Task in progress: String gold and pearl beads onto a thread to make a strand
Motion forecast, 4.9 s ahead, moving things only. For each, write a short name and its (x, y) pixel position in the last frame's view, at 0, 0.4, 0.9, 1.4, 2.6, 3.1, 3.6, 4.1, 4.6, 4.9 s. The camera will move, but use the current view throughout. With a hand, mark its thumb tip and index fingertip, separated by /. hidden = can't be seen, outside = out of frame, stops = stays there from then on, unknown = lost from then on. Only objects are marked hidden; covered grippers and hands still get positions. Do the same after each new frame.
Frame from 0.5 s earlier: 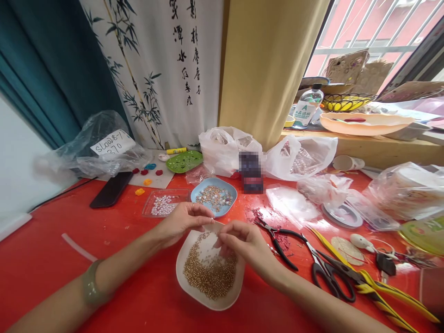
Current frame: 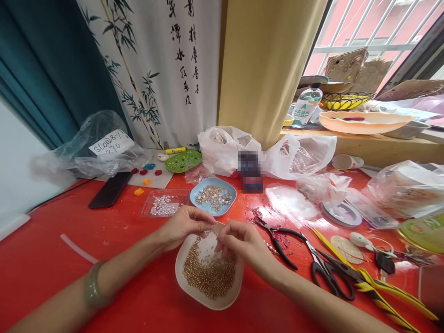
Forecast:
gold and pearl bead strand: (219, 240) (219, 241) (219, 239) (218, 230) (250, 231) (252, 231) (245, 230) (220, 239) (219, 238) (218, 233)
left hand: (214, 227)/(215, 224) (215, 229)/(217, 228) (216, 233)/(220, 231) (215, 226)/(215, 226) (210, 245)/(212, 249) (217, 237)/(217, 238) (214, 215)/(211, 213) (212, 216)/(212, 212) (215, 218)/(214, 215) (216, 217)/(218, 211)
right hand: (221, 239)/(222, 245) (222, 242)/(222, 245) (221, 241)/(221, 245) (223, 229)/(215, 233) (249, 195)/(246, 198) (252, 191)/(248, 195) (235, 208)/(233, 214) (220, 235)/(223, 243) (219, 235)/(223, 244) (218, 232)/(221, 242)

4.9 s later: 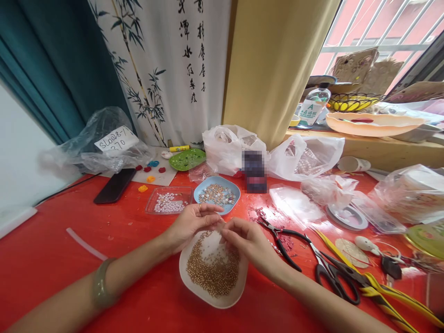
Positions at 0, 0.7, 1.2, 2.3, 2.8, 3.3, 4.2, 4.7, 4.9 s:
gold and pearl bead strand: (223, 232) (223, 235) (224, 234) (223, 239) (223, 235) (229, 225) (225, 227) (222, 238) (222, 238)
white pearl bead: hidden hidden hidden (218, 218) (220, 223) (229, 219) hidden hidden hidden
left hand: (221, 216)/(222, 210) (184, 201)/(187, 199) (185, 197)/(186, 198) (218, 217)/(215, 215) (220, 225)/(219, 215) (212, 223)/(213, 228) (219, 220)/(218, 220) (219, 215)/(217, 213) (219, 216)/(216, 213)
right hand: (223, 231)/(225, 241) (223, 230)/(223, 238) (224, 227)/(223, 236) (222, 236)/(225, 248) (221, 234)/(223, 246) (229, 222)/(228, 228) (226, 226)/(225, 234) (220, 236)/(223, 247) (219, 236)/(222, 246)

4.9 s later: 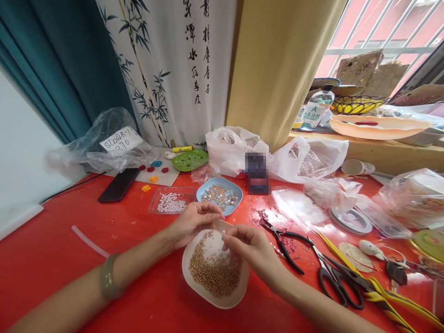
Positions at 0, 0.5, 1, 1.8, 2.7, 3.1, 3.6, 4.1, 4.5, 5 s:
gold and pearl bead strand: (225, 239) (225, 239) (225, 234) (227, 238) (225, 238) (225, 238) (224, 235) (229, 223) (230, 223) (224, 233)
white pearl bead: hidden hidden hidden hidden (219, 218) (219, 218) (221, 220) (230, 217) hidden hidden
left hand: (222, 217)/(219, 214) (222, 219)/(219, 216) (224, 225)/(221, 218) (181, 201)/(181, 200) (221, 219)/(219, 215) (221, 219)/(218, 216) (221, 223)/(219, 216) (213, 226)/(216, 231) (213, 234)/(211, 238) (222, 214)/(219, 218)
right hand: (222, 236)/(225, 247) (222, 236)/(225, 247) (223, 233)/(225, 244) (227, 229)/(227, 238) (224, 235)/(227, 247) (223, 235)/(226, 248) (223, 234)/(227, 247) (230, 226)/(229, 233) (230, 227)/(229, 233) (224, 234)/(226, 244)

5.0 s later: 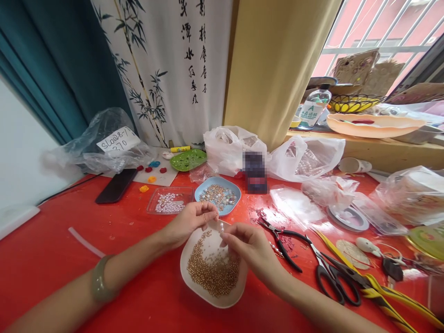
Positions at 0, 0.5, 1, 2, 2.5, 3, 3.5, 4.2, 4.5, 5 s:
gold and pearl bead strand: (222, 232) (221, 232) (221, 232) (269, 241) (288, 225) (238, 212) (231, 224) (233, 222) (237, 220) (237, 221)
left hand: (220, 214)/(217, 218) (222, 216)/(218, 218) (222, 217)/(219, 220) (259, 188)/(261, 184) (289, 207)/(283, 207) (217, 183)/(213, 183) (209, 192)/(207, 192) stops
right hand: (222, 233)/(224, 243) (221, 236)/(222, 246) (220, 236)/(222, 246) (262, 197)/(255, 200) (296, 177)/(282, 180) (252, 221)/(243, 228) (254, 246)/(243, 246) (262, 254)/(246, 250) (264, 243)/(249, 248) (264, 246)/(260, 258)

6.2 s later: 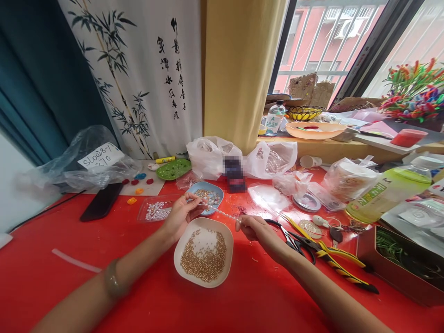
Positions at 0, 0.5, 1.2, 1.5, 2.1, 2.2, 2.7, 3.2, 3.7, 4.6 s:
gold and pearl bead strand: (222, 213) (225, 214) (223, 217) (224, 218) (226, 221) (226, 221) (228, 224) (229, 225) (231, 227) (242, 240)
left hand: (201, 200)/(197, 200) (202, 202)/(199, 202) (205, 204)/(201, 205) (206, 205)/(201, 205) (210, 208)/(205, 208) (211, 209)/(205, 209) (213, 210)/(208, 211) (216, 212)/(210, 214) (217, 215)/(212, 217) (220, 218)/(215, 220)
right hand: (243, 220)/(240, 232) (243, 223)/(245, 234) (242, 223)/(236, 233) (242, 229)/(240, 237) (243, 230)/(238, 238) (242, 228)/(235, 237) (241, 229)/(233, 237) (240, 229)/(232, 238) (240, 231)/(235, 239) (238, 236)/(236, 242)

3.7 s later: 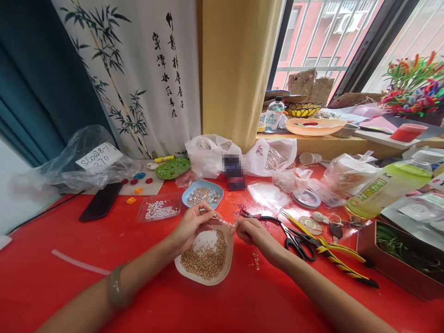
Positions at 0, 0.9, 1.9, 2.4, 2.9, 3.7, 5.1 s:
gold and pearl bead strand: (231, 225) (242, 237) (257, 260) (238, 234) (229, 229) (221, 230) (233, 236)
left hand: (217, 213)/(212, 215) (220, 216)/(214, 218) (222, 219)/(217, 220) (223, 221)/(218, 224) (223, 223)/(219, 226) (201, 199)/(197, 202) (228, 242)/(232, 247)
right hand: (240, 228)/(235, 237) (238, 234)/(236, 239) (235, 231)/(233, 242) (234, 233)/(230, 240) (229, 231)/(229, 244) (249, 246)/(239, 244) (243, 236)/(235, 239)

